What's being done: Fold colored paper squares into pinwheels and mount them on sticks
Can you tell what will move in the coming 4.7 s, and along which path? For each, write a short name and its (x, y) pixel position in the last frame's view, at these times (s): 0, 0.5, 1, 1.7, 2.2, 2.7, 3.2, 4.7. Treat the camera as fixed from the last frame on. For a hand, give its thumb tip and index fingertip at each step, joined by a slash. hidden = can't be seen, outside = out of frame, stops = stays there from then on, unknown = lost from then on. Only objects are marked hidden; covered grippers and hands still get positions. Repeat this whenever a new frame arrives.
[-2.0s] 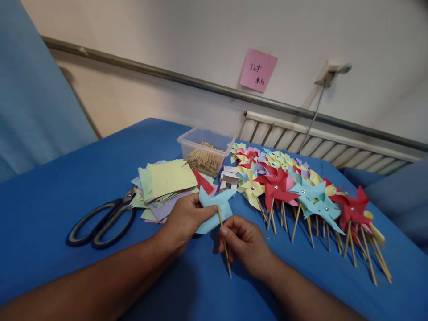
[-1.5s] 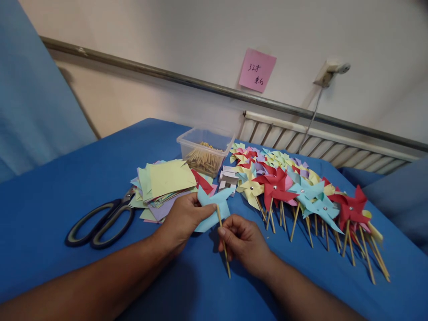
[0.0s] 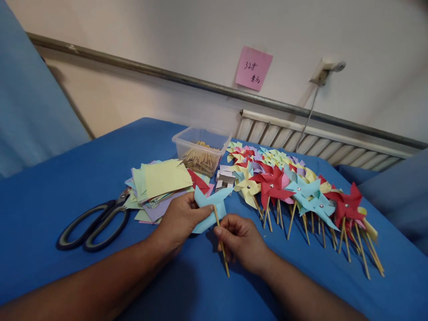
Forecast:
light blue pinwheel on a stick: (213, 205) (214, 205) (215, 204) (214, 206) (214, 205) (219, 198) (220, 202) (219, 181)
left hand: (219, 206)/(210, 206) (218, 203)/(213, 207) (220, 201)/(213, 209) (218, 201)/(211, 205) (218, 201)/(209, 203) (206, 187)/(212, 199) (217, 196)/(210, 190) (218, 191)/(204, 176)
right hand: (213, 227)/(220, 237) (213, 225)/(220, 237) (214, 225)/(220, 238) (214, 227)/(220, 239) (214, 226)/(220, 237) (220, 218)/(222, 230) (219, 220)/(217, 230) (218, 216)/(221, 219)

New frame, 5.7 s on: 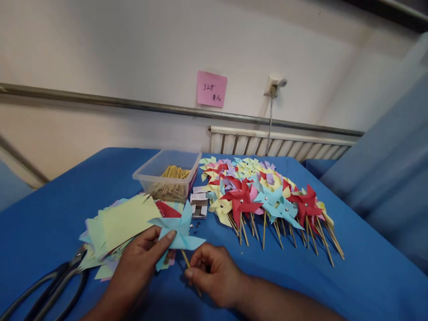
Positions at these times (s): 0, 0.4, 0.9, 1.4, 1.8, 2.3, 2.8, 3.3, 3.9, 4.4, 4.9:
light blue pinwheel on a stick: (178, 232) (185, 220) (261, 196) (267, 193) (299, 193) (332, 200) (327, 210) stops
left hand: (178, 231)/(171, 246) (189, 237)/(186, 240) (199, 242)/(196, 240) (201, 250)/(199, 249) (203, 247)/(200, 245) (206, 245)/(201, 241) (209, 252)/(205, 248) (198, 272)/(203, 271) (193, 257)/(197, 261) unknown
right hand: (182, 272)/(191, 271) (191, 257)/(197, 259) (260, 223)/(261, 232) (266, 220)/(266, 228) (296, 220)/(291, 225) (337, 227)/(330, 228) (345, 231)/(341, 233) (206, 234)/(205, 238) (192, 236)/(193, 243) (190, 240)/(189, 245) (189, 240)/(187, 245)

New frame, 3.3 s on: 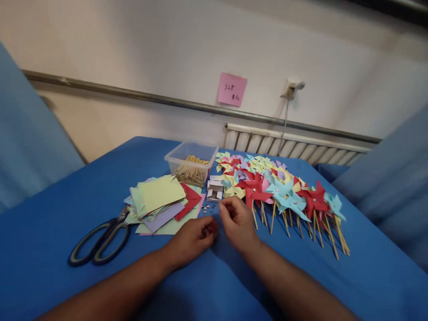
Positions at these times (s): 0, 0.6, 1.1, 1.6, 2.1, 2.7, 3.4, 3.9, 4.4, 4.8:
thin wooden stick: hidden hidden hidden (206, 149) (214, 195) (218, 206) (217, 200) (210, 203) (206, 203) (207, 204)
left hand: (214, 238)/(217, 238) (211, 225)/(213, 229) unknown
right hand: (223, 207)/(222, 211) (208, 212)/(209, 217) (206, 215)/(205, 219) (206, 215)/(204, 219) (218, 198)/(213, 199) (219, 196)/(216, 202) (219, 200)/(221, 207) (211, 206)/(211, 209) (209, 207)/(205, 219) (212, 205)/(205, 215)

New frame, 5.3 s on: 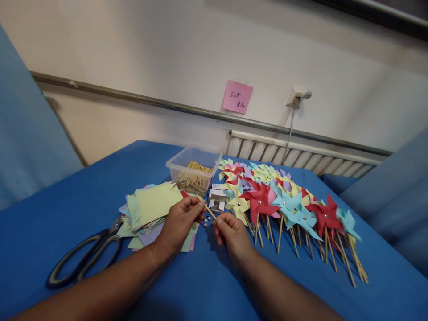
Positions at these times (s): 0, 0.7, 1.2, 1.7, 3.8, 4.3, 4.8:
thin wooden stick: (212, 214) (221, 226) (220, 227) (220, 227) hidden hidden hidden
pale yellow paper square: (159, 202) (159, 202) (166, 199) (168, 198) (212, 222) (213, 223) (206, 225)
left hand: (208, 201)/(205, 210) (185, 186)/(183, 185) (173, 213)/(171, 204) (173, 210)/(170, 206) (208, 224)/(213, 226) (207, 222)/(213, 222) (208, 224)/(213, 217)
right hand: (216, 217)/(216, 227) (233, 234)/(232, 234) (204, 264)/(199, 261) (208, 259)/(203, 260) (220, 224)/(216, 235) (224, 222)/(224, 226) (228, 227)/(233, 217)

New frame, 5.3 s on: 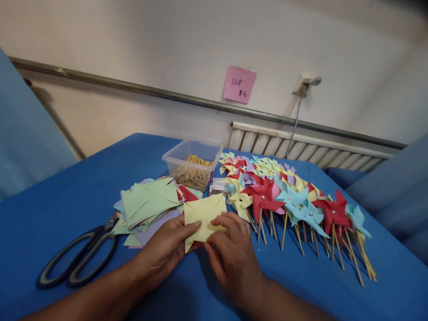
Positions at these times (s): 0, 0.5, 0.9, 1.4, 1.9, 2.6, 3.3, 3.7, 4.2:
pale yellow paper square: (205, 219) (205, 222) (203, 224) (205, 223) (211, 240) (216, 229) (197, 218) (197, 219) (201, 222)
left hand: (207, 222)/(213, 211) (211, 229)/(212, 217) (211, 230)/(207, 227) (208, 223)/(208, 219) (214, 244)/(213, 238) (216, 232)/(222, 232) (203, 220)/(207, 218) (202, 218)/(204, 220) (205, 226)/(204, 227)
right hand: (212, 246)/(205, 246) (216, 235)/(216, 240) (214, 237)/(213, 243) (232, 219)/(229, 216) (216, 236)/(217, 226) (219, 223)/(226, 218) (221, 231)/(227, 217) (219, 246)/(219, 236) (206, 250)/(199, 248)

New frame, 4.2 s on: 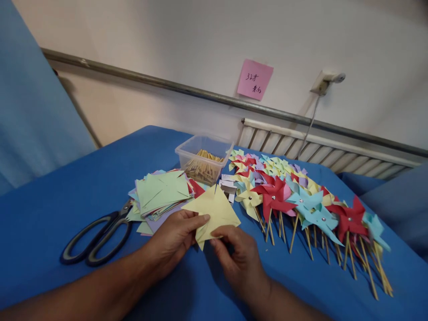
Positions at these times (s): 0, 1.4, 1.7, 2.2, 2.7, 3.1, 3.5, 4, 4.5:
pale yellow paper square: (211, 215) (215, 222) (220, 243) (226, 226) (211, 213) (213, 217) (217, 220) (217, 222) (218, 224)
left hand: (216, 219)/(214, 220) (221, 229)/(219, 222) (222, 245)/(229, 230) (225, 229)/(228, 219) (213, 214)/(216, 203) (214, 218)/(219, 206) (222, 224)/(223, 213) (222, 224)/(221, 220) (220, 224)/(218, 217)
right hand: (215, 243)/(209, 240) (234, 219)/(239, 207) (219, 238)/(223, 224) (230, 219)/(237, 213) (235, 224)/(242, 211) (219, 241)/(216, 243) (222, 229)/(226, 238) (220, 228)/(225, 238) (225, 225)/(231, 219)

